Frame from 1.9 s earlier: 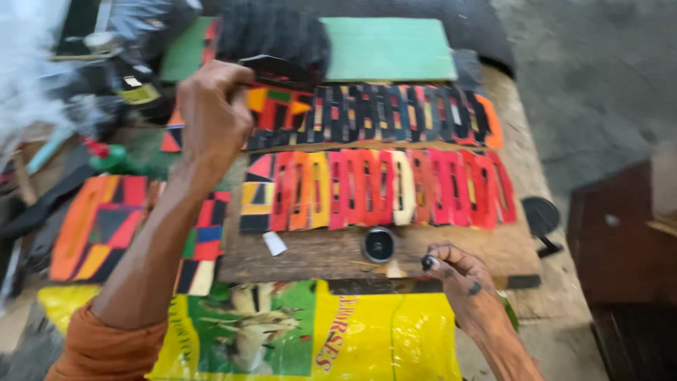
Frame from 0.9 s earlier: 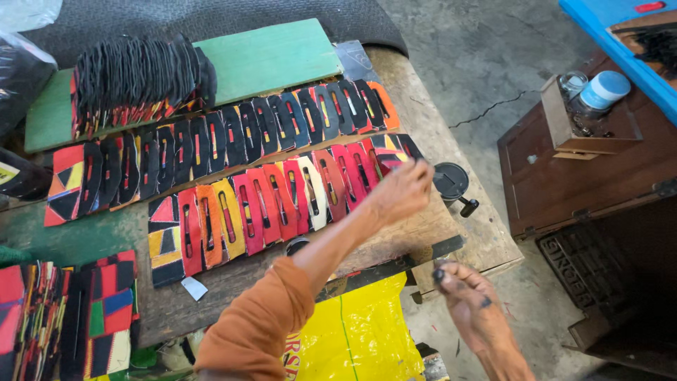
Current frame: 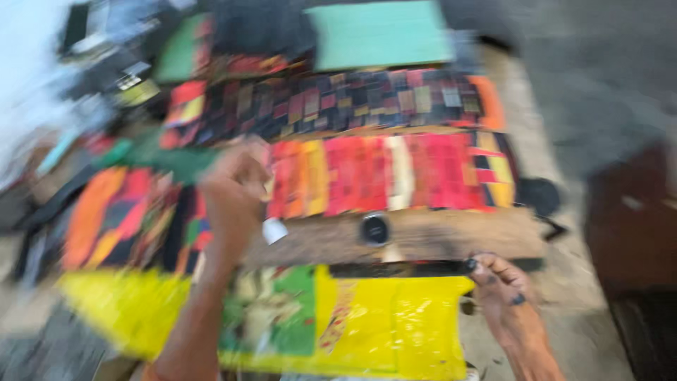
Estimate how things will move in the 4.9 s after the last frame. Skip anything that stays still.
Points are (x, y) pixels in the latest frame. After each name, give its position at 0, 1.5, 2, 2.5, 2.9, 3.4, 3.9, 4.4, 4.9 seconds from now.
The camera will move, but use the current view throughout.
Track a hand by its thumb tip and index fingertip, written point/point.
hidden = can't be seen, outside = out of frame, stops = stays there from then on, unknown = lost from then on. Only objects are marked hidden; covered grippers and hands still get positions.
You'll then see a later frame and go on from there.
patchwork leather panel with black slotted handle (green, blue and cream patches): (196, 231) (169, 235) (273, 286) (323, 259) (333, 260) (335, 259) (337, 259) (334, 255) (326, 241)
left hand: (256, 171)/(259, 173) (163, 215)/(161, 205) (259, 305)/(258, 279) (327, 284)/(327, 244) (338, 287)/(339, 241) (340, 286)/(340, 241) (342, 285)/(344, 238) (339, 283)/(340, 235) (333, 270)/(333, 223)
right hand: (479, 272)/(478, 266) (356, 215)/(351, 215) (367, 224)/(360, 219) (368, 228)/(371, 224) (375, 228)/(364, 220) (373, 232)/(360, 222) (378, 225)/(369, 212) (377, 235)/(365, 223) (372, 253)/(363, 237)

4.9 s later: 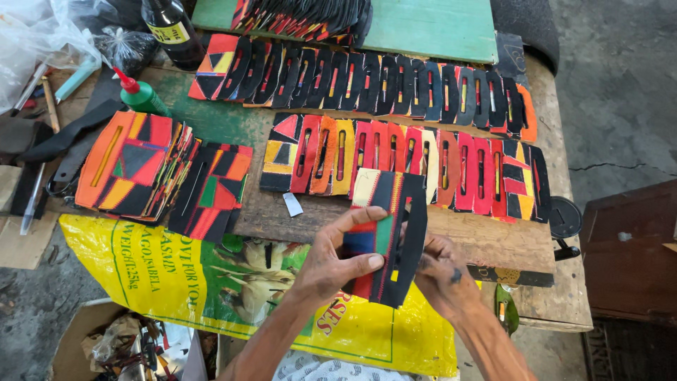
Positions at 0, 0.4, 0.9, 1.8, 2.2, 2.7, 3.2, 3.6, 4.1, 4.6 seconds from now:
patchwork leather panel with black slotted handle (green, blue and cream patches): (385, 235) (388, 221) (392, 212) (416, 202) (421, 204) (425, 205) (444, 217) (458, 240) (464, 262) (452, 276)
left hand: (382, 265)/(384, 218) (385, 265)/(381, 212) (383, 254)/(374, 213) (379, 245)/(374, 207) (384, 244)/(376, 210) (384, 249)/(379, 210) (388, 246)/(386, 213) (386, 253)/(395, 202) (390, 246)/(397, 214) (389, 243)/(393, 212)
right hand: (413, 255)/(403, 237) (415, 243)/(405, 229) (410, 258)/(402, 240) (407, 253)/(402, 231) (414, 259)/(404, 230) (412, 252)/(414, 225) (422, 260)/(432, 225) (434, 271)/(414, 247) (425, 256)/(416, 227) (427, 257)/(421, 229)

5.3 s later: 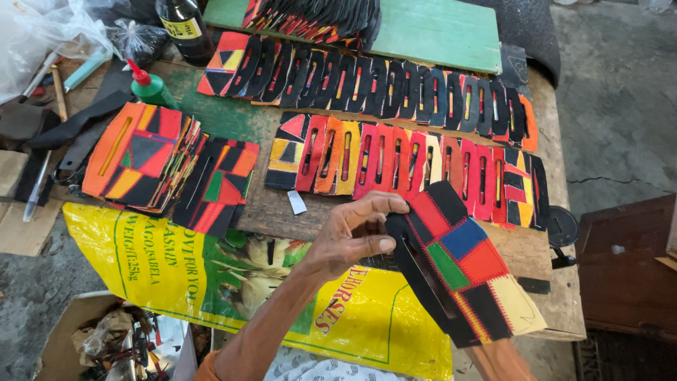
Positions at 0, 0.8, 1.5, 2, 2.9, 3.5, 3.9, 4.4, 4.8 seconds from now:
patchwork leather panel with black slotted handle (green, blue and cream patches): (459, 267) (457, 273) (410, 271) (383, 273) (305, 254) (325, 255) (378, 271) (362, 273) (329, 283)
left hand: (395, 247)/(404, 214) (400, 252)/(412, 215) (373, 256)/(378, 216) (344, 278)/(350, 216) (279, 269)/(275, 206) (300, 265)/(296, 205) (345, 276)/(352, 208) (322, 277)/(325, 212) (287, 295)/(292, 224)
right hand: (439, 254)/(433, 232) (442, 253)/(434, 239) (407, 250)/(399, 242) (392, 243)/(381, 239) (411, 231)/(400, 225) (407, 229)/(404, 227) (411, 245)/(409, 232) (391, 241)/(370, 238) (362, 246)/(347, 244)

